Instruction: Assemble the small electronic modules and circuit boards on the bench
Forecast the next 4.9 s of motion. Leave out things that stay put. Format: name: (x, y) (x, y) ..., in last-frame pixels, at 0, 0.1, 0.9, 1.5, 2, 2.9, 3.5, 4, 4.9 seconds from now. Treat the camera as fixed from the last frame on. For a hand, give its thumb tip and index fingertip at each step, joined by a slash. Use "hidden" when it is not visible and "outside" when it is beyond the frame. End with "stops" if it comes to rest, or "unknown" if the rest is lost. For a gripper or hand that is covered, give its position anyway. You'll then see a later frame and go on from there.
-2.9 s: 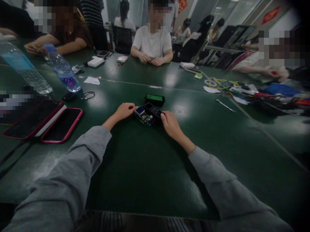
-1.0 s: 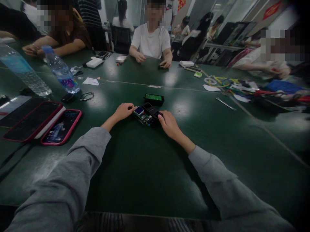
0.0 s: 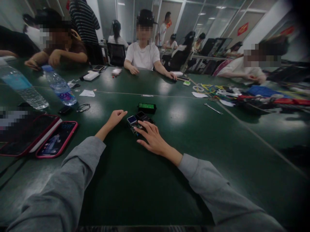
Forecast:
black phone body with green label: (147, 108) (147, 108) (147, 108) (147, 108) (147, 108) (147, 109) (151, 112) (154, 112) (157, 111)
left hand: (127, 112)/(120, 117) (127, 112)/(120, 117) (130, 113)/(123, 120) (131, 114)/(125, 121) stops
right hand: (138, 142)/(135, 129) (138, 142)/(135, 129) (147, 128)/(147, 119) (146, 131)/(146, 123) (145, 130)/(145, 122) (151, 116)/(151, 110) (153, 115)/(155, 110) (156, 111)/(159, 108) (157, 113)/(160, 108)

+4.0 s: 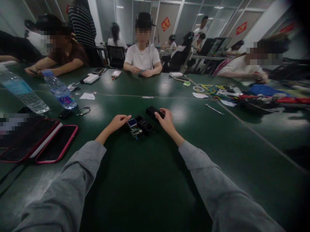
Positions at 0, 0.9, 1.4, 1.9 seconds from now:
black phone body with green label: (155, 113) (157, 113) (212, 138) (255, 145)
right hand: (157, 113)/(160, 110) (157, 115)/(161, 109) (216, 147)/(218, 135) (243, 147)/(254, 132)

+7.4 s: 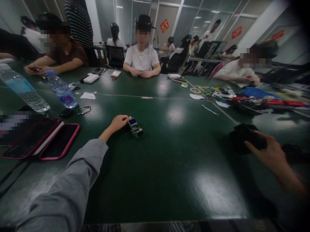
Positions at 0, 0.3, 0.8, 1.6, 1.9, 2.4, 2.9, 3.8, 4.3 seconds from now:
green circuit board with small screen: (135, 128) (135, 128) (135, 128) (135, 128) (135, 128) (135, 128) (135, 128) (158, 144) (239, 142)
black phone front housing: (252, 137) (252, 139) (247, 132) (158, 122) (154, 116) (159, 117) stops
black phone body with green label: (242, 142) (242, 143) (240, 138) (153, 126) (132, 110) stops
left hand: (131, 117)/(127, 124) (131, 118)/(126, 124) (131, 118)/(126, 124) (131, 118)/(125, 124) (131, 118)/(126, 124) (132, 117)/(127, 124) (132, 118)/(127, 124) (138, 119)/(135, 126) (138, 119)/(135, 126)
right hand: (246, 141)/(256, 133) (249, 145)/(257, 134) (236, 138)/(255, 129) (159, 132)/(160, 118) (154, 125)/(159, 113) (162, 121)/(162, 116) (148, 135)/(146, 124) (160, 151)/(156, 137) (233, 144)/(239, 134)

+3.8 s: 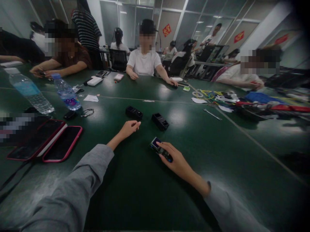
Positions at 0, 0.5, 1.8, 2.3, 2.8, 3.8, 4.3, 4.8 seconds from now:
green circuit board with small screen: (161, 149) (244, 149) (241, 150) (241, 150) hidden hidden hidden hidden
black phone front housing: (160, 122) (160, 122) hidden hidden (245, 151) (138, 130) stops
right hand: (162, 156)/(158, 142) (237, 151)/(243, 141) unknown

